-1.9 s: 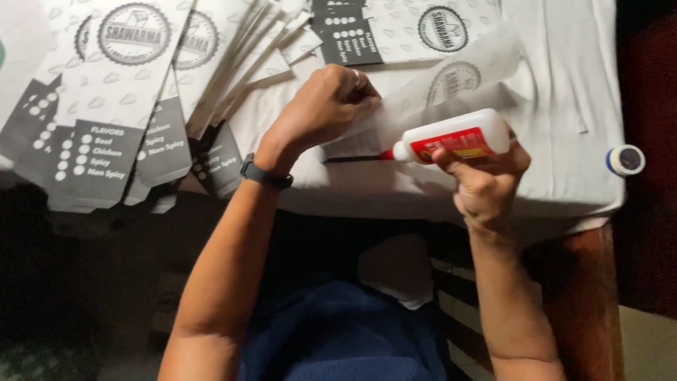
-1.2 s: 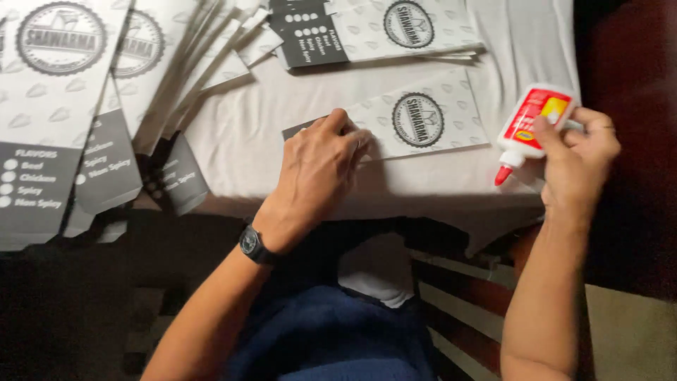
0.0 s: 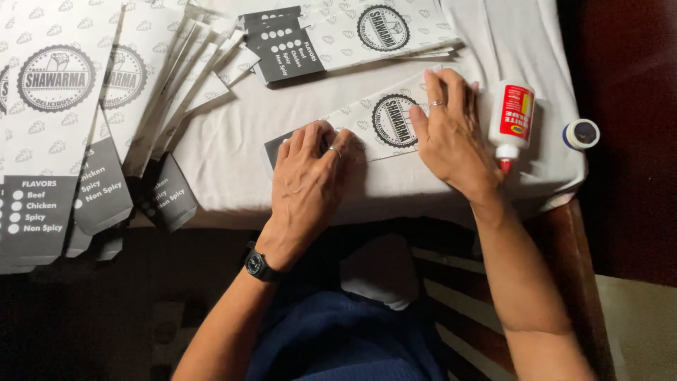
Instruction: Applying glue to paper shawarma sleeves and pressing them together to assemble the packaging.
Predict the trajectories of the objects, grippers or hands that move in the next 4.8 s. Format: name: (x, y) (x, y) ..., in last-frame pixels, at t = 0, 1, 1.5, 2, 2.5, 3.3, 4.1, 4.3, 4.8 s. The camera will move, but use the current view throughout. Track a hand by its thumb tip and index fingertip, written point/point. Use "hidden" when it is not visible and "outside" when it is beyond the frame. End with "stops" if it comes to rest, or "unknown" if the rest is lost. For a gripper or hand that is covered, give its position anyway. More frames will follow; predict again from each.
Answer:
white glue bottle with red label: (513, 120) (513, 120) (513, 120) (513, 120) (514, 119) (520, 142) (402, 158) (349, 164) (523, 121)
printed paper shawarma sleeve: (365, 129) (364, 132) (190, 110) (92, 115) stops
printed paper shawarma sleeve: (351, 37) (351, 37) (351, 37) (362, 77) (364, 142) (367, 138) (366, 122) (367, 120) (360, 144)
left hand: (345, 152)/(348, 134) (383, 211)/(369, 130) (111, 128)/(89, 89) (121, 107)/(108, 107) (348, 167)/(339, 152) (327, 116)/(306, 135) (333, 115)/(324, 120) (334, 112)/(322, 121) (342, 173)/(355, 150)
right hand: (411, 110)/(427, 70) (406, 66)/(419, 44) (407, 88)/(392, 72) (400, 87)/(375, 88) (499, 125)/(552, 98) (509, 148)/(559, 137) (467, 173)/(466, 142) (349, 176)/(387, 154) (532, 109)/(564, 112)

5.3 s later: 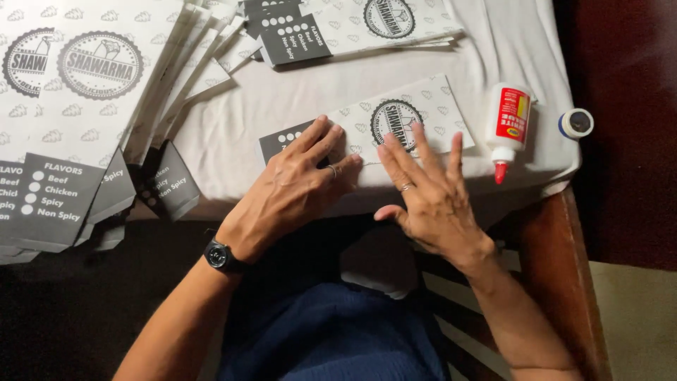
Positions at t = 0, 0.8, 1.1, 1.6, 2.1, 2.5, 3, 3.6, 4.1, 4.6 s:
white glue bottle with red label: (509, 124) (509, 124) (509, 124) (509, 124) (509, 124) (509, 120) (552, 107) (552, 104) (429, 126) (442, 106)
printed paper shawarma sleeve: (365, 131) (361, 132) (365, 130) (354, 155) (84, 82) (115, 82) stops
printed paper shawarma sleeve: (358, 24) (358, 24) (358, 24) (357, 24) (373, 110) (377, 113) (377, 110) (381, 111) (384, 110) (378, 113)
left hand: (349, 175)/(359, 158) (337, 190)/(354, 154) (350, 196)/(355, 158) (294, 184)/(306, 163) (63, 86)/(2, 56) (351, 155)/(341, 141) (342, 120)/(326, 140) (333, 115)/(325, 126) (325, 116)/(331, 116) (343, 116)/(323, 126)
right hand: (374, 214)/(385, 145) (433, 168)/(465, 126) (419, 116)/(389, 98) (433, 44)/(409, 14) (427, 128)/(405, 102) (499, 118)/(531, 99) (538, 116)/(572, 127) (546, 110)/(595, 123) (410, 141)/(453, 115) (443, 110)/(466, 109)

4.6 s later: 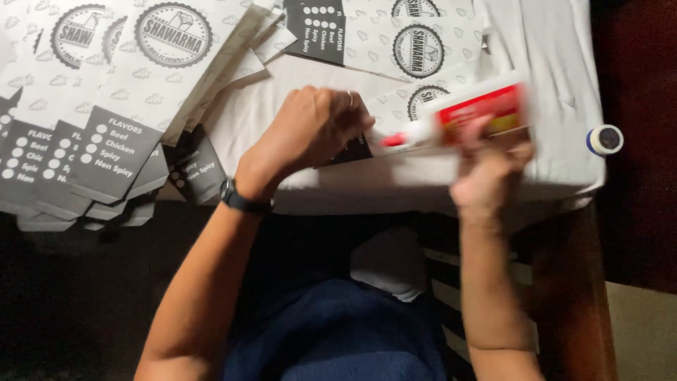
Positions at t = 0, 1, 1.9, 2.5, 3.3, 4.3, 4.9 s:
white glue bottle with red label: (471, 116) (545, 113) (545, 113) (545, 113) (529, 127) (558, 128) (524, 133)
printed paper shawarma sleeve: (404, 119) (404, 119) (394, 123) (129, 67) (133, 87) stops
printed paper shawarma sleeve: (385, 44) (385, 44) (385, 44) (387, 47) (404, 127) (402, 123) (398, 121)
left hand: (368, 118)/(347, 127) (384, 188)/(391, 148) (368, 179)/(385, 158) (72, 95)/(33, 73) (390, 168)/(375, 161) (355, 114)/(351, 125) (351, 116)/(353, 121)
right hand: (469, 120)/(493, 121) (472, 143)/(484, 121) (471, 139)/(495, 108) (438, 81)/(440, 82) (537, 137)/(560, 116) (541, 134)/(559, 135) (509, 141)/(530, 140)

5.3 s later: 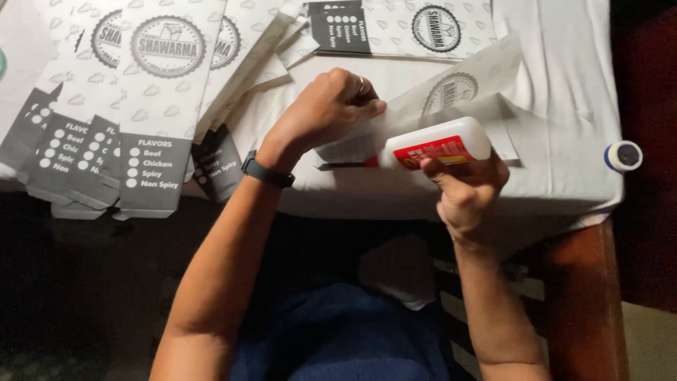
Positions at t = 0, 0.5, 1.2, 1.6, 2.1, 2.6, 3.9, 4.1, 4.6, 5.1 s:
white glue bottle with red label: (436, 147) (474, 144) (525, 178) (567, 156) (559, 132) (559, 132) (555, 151) (585, 151) (498, 152) (379, 155)
printed paper shawarma sleeve: (419, 114) (409, 126) (414, 132) (392, 142) (230, 57) (141, 66) stops
printed paper shawarma sleeve: (404, 29) (404, 29) (404, 29) (404, 29) (403, 29) (410, 118) (415, 131) (415, 130) (411, 124) (412, 118)
left hand: (375, 109)/(371, 114) (376, 159)/(379, 157) (381, 176)/(388, 171) (359, 182)/(363, 177) (169, 112)/(149, 88) (259, 120)/(273, 103) (353, 125)/(355, 133) (360, 122)/(354, 131) (369, 118)/(360, 121) (369, 113)/(357, 125)
right hand: (417, 167)/(447, 144) (472, 166)/(480, 146) (532, 179)/(529, 153) (565, 151)/(564, 144) (466, 62)/(462, 33) (465, 138)/(457, 124) (538, 158)/(583, 155) (569, 159)/(630, 168) (486, 159)/(525, 152) (378, 171)/(410, 147)

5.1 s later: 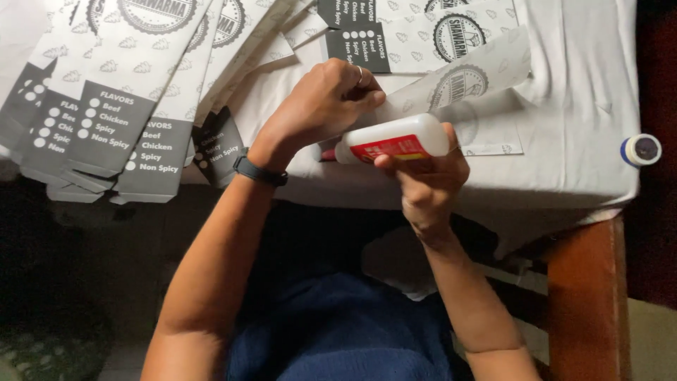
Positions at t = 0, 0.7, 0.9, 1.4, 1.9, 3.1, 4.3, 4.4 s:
white glue bottle with red label: (391, 143) (605, 135) (605, 135) (605, 135) (605, 135) (605, 135) (570, 134) (551, 132)
printed paper shawarma sleeve: (425, 106) (422, 125) (423, 122) (413, 117) (402, 141) (270, 71) (177, 64) (177, 64)
printed paper shawarma sleeve: (423, 44) (423, 44) (423, 44) (423, 44) (423, 44) (427, 51) (424, 119) (426, 115)
left hand: (380, 99)/(367, 112) (404, 141)/(398, 135) (408, 145)/(401, 131) (383, 163)/(353, 114) (403, 194)/(405, 162) (214, 94)/(197, 52) (374, 118)/(372, 124) (379, 109)/(372, 118)
right hand: (387, 160)/(421, 137) (544, 142)/(566, 123) (426, 197)/(453, 137) (485, 172)/(531, 129) (420, 220)/(415, 136) (489, 70)/(470, 68) (553, 145)/(596, 149) (533, 141)/(574, 132)

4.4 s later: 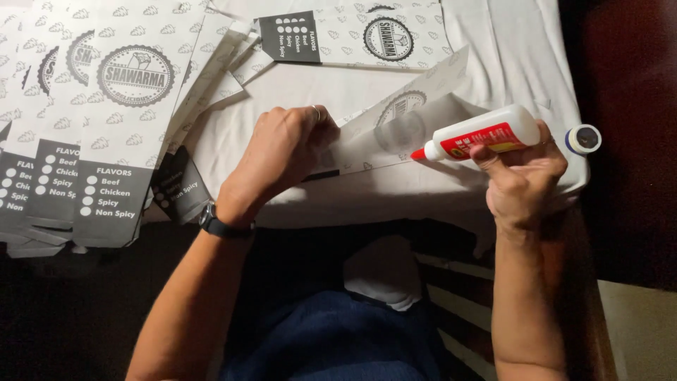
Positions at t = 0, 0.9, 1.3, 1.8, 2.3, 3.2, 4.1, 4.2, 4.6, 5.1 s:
white glue bottle with red label: (482, 135) (388, 152) (442, 127) (396, 196) (490, 166) (535, 130) (516, 132) (524, 133) (573, 140) (526, 134)
printed paper shawarma sleeve: (372, 131) (369, 121) (365, 130) (367, 139) (366, 135) (236, 99) (97, 104) stops
printed paper shawarma sleeve: (354, 39) (354, 39) (354, 39) (354, 39) (354, 39) (354, 39) (376, 125) stops
left hand: (327, 131)/(322, 140) (326, 124)/(326, 128) (338, 127)/(324, 144) (347, 161)/(338, 163) (352, 173)/(345, 149) (180, 150)/(156, 117) (334, 139)/(351, 125) (324, 136)/(346, 136) (334, 136)/(334, 150) (312, 115)/(308, 132)
right hand: (476, 144)/(511, 131) (400, 163)/(422, 146) (449, 147)/(467, 140) (417, 194)/(413, 181) (501, 160)/(488, 134) (457, 81)/(456, 55) (521, 144)/(542, 102) (519, 147)/(548, 104) (559, 147)/(586, 164) (518, 143)/(573, 149)

